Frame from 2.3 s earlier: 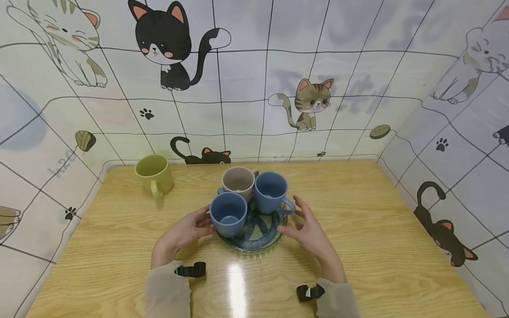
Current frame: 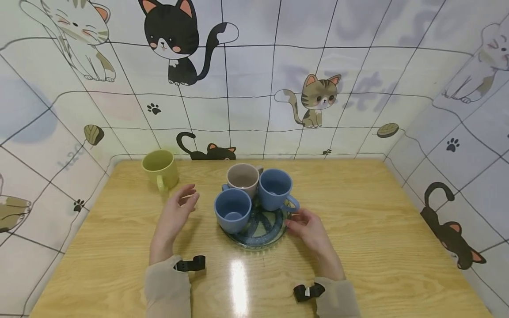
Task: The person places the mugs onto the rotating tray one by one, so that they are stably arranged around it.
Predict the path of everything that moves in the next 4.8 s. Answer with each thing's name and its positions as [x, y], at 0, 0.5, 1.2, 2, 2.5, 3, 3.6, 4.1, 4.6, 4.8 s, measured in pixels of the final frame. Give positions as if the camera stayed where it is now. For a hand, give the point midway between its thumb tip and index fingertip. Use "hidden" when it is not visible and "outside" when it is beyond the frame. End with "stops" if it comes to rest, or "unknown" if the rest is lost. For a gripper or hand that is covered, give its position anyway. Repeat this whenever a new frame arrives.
yellow-green mug: [161, 170] [161, 170] [161, 169] [161, 170] [159, 171] [159, 172] [156, 170] [160, 172] [176, 174] [185, 175]
left hand: [200, 190] [174, 181] [163, 180] [166, 184] [157, 185] [155, 185] [150, 185] [152, 190] [165, 197] [173, 200]

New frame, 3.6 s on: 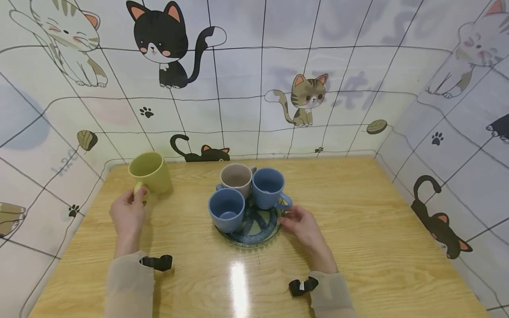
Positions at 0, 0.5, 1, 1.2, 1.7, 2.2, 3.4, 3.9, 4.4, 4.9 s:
yellow-green mug: [150, 172] [153, 173] [168, 174] [177, 175] [218, 186] [251, 198] [265, 214] stops
left hand: [145, 187] [146, 192] [159, 198] [166, 200] [203, 208] [235, 218] [250, 230] stops

